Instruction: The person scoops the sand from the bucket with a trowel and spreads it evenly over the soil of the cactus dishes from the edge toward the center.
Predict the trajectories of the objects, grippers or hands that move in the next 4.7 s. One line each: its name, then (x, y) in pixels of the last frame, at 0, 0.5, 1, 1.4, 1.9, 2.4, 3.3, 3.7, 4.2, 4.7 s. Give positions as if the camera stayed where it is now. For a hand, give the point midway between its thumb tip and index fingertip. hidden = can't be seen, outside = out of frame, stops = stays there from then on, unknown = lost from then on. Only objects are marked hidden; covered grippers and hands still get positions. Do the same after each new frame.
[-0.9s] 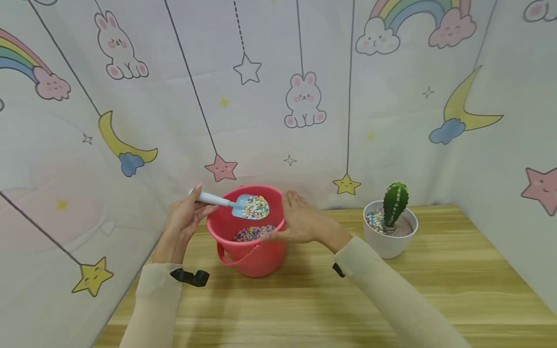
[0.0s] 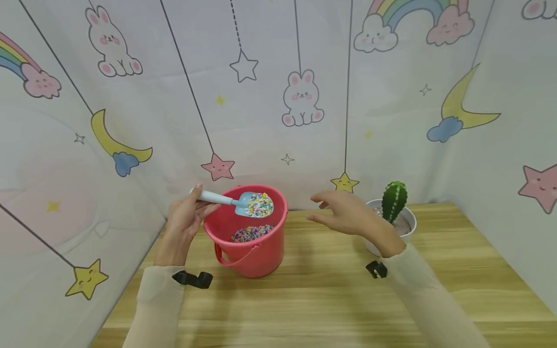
light blue trowel with white handle: (238, 203) (250, 201) (267, 197) (279, 195) (295, 195) (311, 193) (333, 194) (343, 197) (348, 206) (347, 206)
left hand: (201, 186) (214, 184) (230, 180) (244, 177) (262, 177) (277, 175) (299, 175) (308, 178) (315, 185) (315, 186)
right hand: (304, 208) (338, 210) (373, 211) (400, 210) (400, 215) (394, 216) (391, 218) (391, 218) (390, 218) (388, 223)

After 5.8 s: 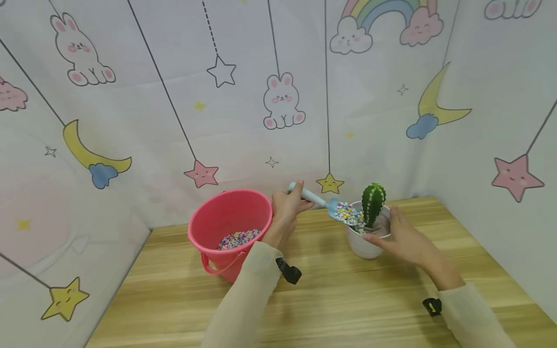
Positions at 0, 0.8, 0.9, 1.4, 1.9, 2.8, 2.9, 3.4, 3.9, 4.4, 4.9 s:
left hand: (298, 186) (296, 185) (296, 185) (297, 184) (296, 183) (295, 182) (296, 182) (300, 181) (302, 178) (304, 176) (310, 174)

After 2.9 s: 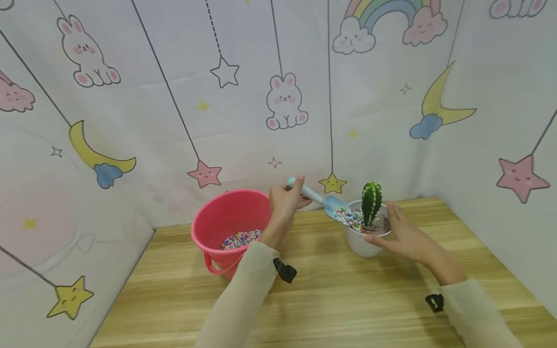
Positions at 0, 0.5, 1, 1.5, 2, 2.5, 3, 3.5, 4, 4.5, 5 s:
light blue trowel with white handle: (324, 202) (329, 203) (328, 201) (327, 198) (329, 194) (332, 192) (316, 185) (272, 170) (234, 179) (226, 195) (230, 199)
left hand: (299, 182) (302, 181) (305, 178) (306, 176) (313, 174) (317, 175) (298, 165) (250, 148) (216, 149) (215, 165) (224, 177)
right hand: (371, 218) (369, 217) (370, 217) (368, 216) (368, 217) (370, 218) (377, 208) (366, 190) (317, 187) (279, 194) (256, 209)

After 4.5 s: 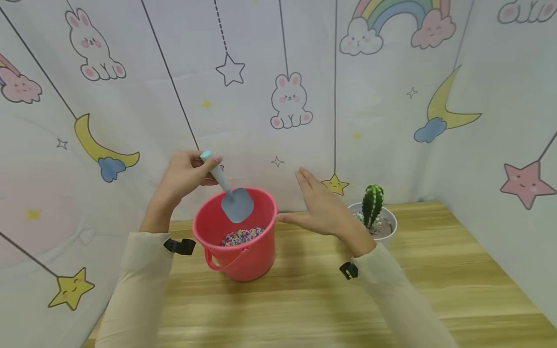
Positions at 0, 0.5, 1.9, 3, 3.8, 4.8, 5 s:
light blue trowel with white handle: (229, 192) (233, 197) (252, 209) (245, 220) (247, 223) (249, 228) (248, 229)
left hand: (219, 162) (227, 174) (256, 195) (244, 196) (248, 198) (250, 203) (248, 204)
right hand: (282, 193) (258, 207) (255, 212) (253, 217) stops

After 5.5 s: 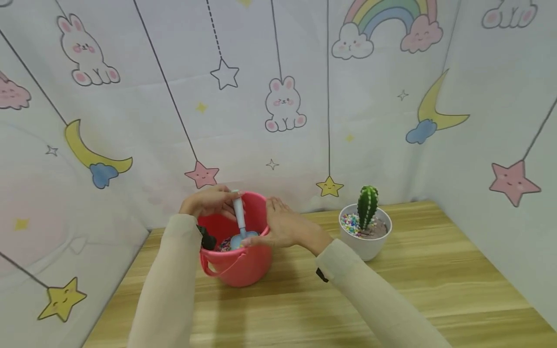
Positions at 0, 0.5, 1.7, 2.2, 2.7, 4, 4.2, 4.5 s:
light blue trowel with white handle: (243, 230) (240, 227) (235, 216) (230, 210) (225, 206) (210, 208) (210, 213) (209, 216)
left hand: (240, 201) (236, 197) (223, 190) (215, 185) (206, 183) (177, 190) (176, 195) (175, 197)

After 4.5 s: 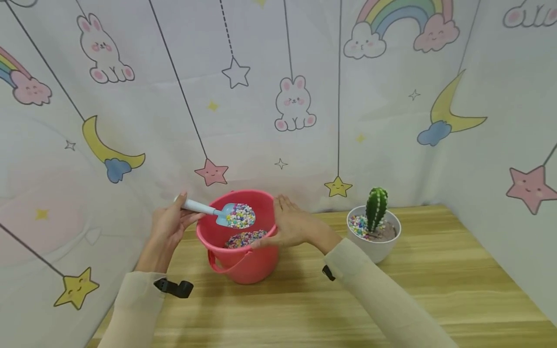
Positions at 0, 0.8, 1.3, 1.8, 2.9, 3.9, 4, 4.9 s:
light blue trowel with white handle: (218, 213) (223, 213) (232, 210) (242, 206) (271, 203) (296, 200) (298, 199) (317, 195)
left hand: (185, 194) (187, 195) (197, 192) (208, 187) (239, 183) (263, 179) (266, 178) (285, 176)
right hand: (259, 218) (274, 210) (308, 212) (347, 222) (382, 220) (375, 221) stops

